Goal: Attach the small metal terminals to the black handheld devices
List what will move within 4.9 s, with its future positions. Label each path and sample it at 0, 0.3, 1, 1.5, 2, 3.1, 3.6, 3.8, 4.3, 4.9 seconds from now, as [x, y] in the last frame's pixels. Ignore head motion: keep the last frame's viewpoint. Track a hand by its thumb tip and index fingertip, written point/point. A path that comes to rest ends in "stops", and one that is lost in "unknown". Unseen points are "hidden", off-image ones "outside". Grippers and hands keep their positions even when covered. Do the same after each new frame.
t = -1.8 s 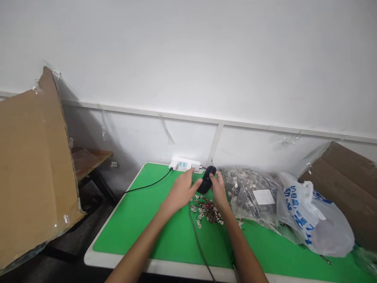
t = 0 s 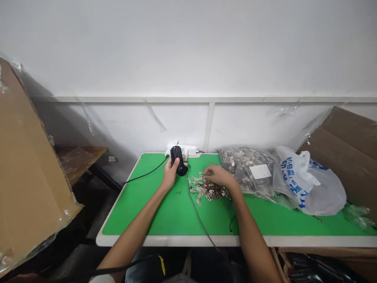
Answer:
black handheld device: [178, 160] [182, 161] [180, 165] [182, 167] [183, 169] stops
small metal terminal: hidden hidden [206, 173] [193, 166] [190, 167] [189, 170] [189, 171] [189, 171] [188, 171] [186, 172]
left hand: [179, 157]/[179, 153] [182, 158]/[183, 155] [180, 160]/[184, 159] [182, 163]/[185, 159] [185, 166]/[186, 161] [188, 170]/[189, 162] stops
right hand: [205, 177]/[205, 175] [206, 180]/[205, 182] [207, 173]/[207, 175] [197, 166]/[194, 167] [192, 168]/[192, 169] [191, 170]/[190, 171] [192, 170]/[191, 172] [192, 171]/[191, 172] [192, 170]/[192, 172] [189, 171]/[191, 166]

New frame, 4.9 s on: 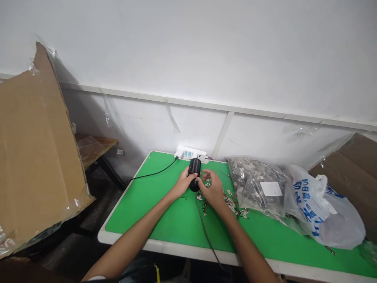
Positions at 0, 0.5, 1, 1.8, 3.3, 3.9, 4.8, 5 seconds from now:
black handheld device: [194, 175] [195, 176] [194, 177] [195, 177] [191, 178] [191, 179] [191, 180] [192, 182]
left hand: [198, 173]/[198, 167] [198, 176]/[200, 166] [195, 177]/[199, 167] [198, 176]/[199, 168] [195, 175]/[197, 175] [195, 177]/[197, 174] [195, 179]/[199, 178] [196, 179]/[198, 181]
right hand: [199, 177]/[201, 172] [200, 178]/[198, 178] [199, 179]/[196, 179] [199, 178]/[198, 179] [192, 190]/[192, 186] stops

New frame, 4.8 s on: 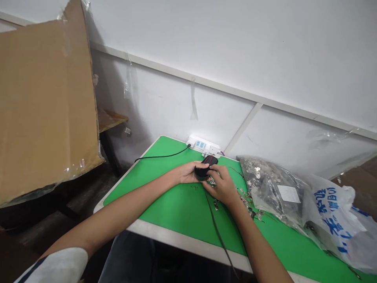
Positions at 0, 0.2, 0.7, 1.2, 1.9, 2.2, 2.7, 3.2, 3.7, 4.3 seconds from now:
right hand: [205, 179]/[205, 174] [206, 180]/[206, 175] [205, 180]/[204, 175] [207, 183]/[206, 175] [211, 169]/[211, 173] [209, 169]/[209, 172] [214, 168]/[210, 167] [211, 168]/[210, 169] [209, 168]/[208, 171] [213, 167]/[207, 164]

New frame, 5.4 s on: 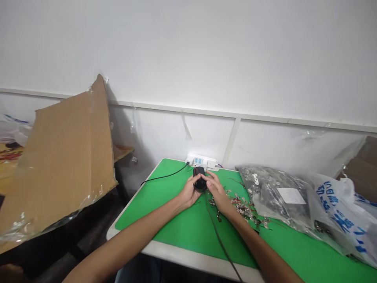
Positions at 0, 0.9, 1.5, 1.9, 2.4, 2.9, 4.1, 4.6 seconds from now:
black handheld device: [200, 179] [199, 174] [202, 177] [205, 180] [208, 182] [211, 187] stops
terminal with red wire: hidden hidden hidden hidden [226, 170] [220, 170] stops
left hand: [202, 174]/[201, 174] [202, 171]/[201, 168] [208, 176]/[205, 171] [212, 179]/[208, 173] [216, 182]/[212, 177] [219, 187]/[215, 179] [206, 171]/[218, 177] [211, 177]/[216, 178]
right hand: [207, 181]/[200, 174] [213, 174]/[212, 164] [242, 183]/[235, 181] [239, 184]/[235, 184] [226, 171]/[225, 172] [220, 170]/[222, 170] stops

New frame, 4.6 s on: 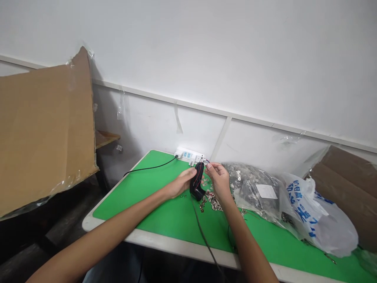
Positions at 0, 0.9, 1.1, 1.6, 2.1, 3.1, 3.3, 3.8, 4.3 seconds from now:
black handheld device: [197, 182] [193, 169] [187, 172] [191, 180] [179, 168] [175, 171] [176, 173] [181, 179] [194, 188]
terminal with black wire: [183, 196] [183, 196] [183, 196] [183, 196] [183, 196] [189, 184] [191, 181] [203, 168] [202, 169]
left hand: [197, 171]/[203, 173] [200, 175]/[195, 162] [198, 170]/[191, 167] [190, 163]/[197, 169] [172, 156]/[178, 156] [180, 157]/[181, 162] [181, 158]/[182, 164] [186, 163]/[188, 168] [194, 173]/[195, 172]
right hand: [208, 164]/[209, 165] [211, 165]/[212, 166] [214, 163]/[216, 165] [206, 166]/[207, 167] [205, 187]/[206, 185] [184, 193]/[183, 195] [191, 182]/[190, 183] [203, 168]/[202, 168] [202, 169]/[203, 170]

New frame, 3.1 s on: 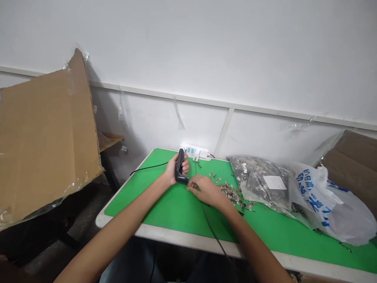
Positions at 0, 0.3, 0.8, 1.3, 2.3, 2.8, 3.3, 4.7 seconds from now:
black handheld device: [180, 167] [181, 169] [186, 174] [199, 183] [198, 191] [196, 188] [195, 189] [191, 188]
terminal with black wire: [194, 180] [195, 175] [207, 161] [206, 163] hidden hidden hidden hidden
left hand: [183, 153]/[185, 158] [184, 154]/[186, 160] [190, 158]/[192, 163] [199, 168]/[199, 167] [202, 170]/[203, 175] [200, 168]/[200, 173] stops
right hand: [190, 188]/[189, 190] [196, 177]/[195, 178] [207, 163]/[207, 162] [206, 164]/[208, 164] [200, 173]/[201, 170] [202, 172]/[202, 172] [202, 172]/[203, 173] [201, 177]/[196, 176]

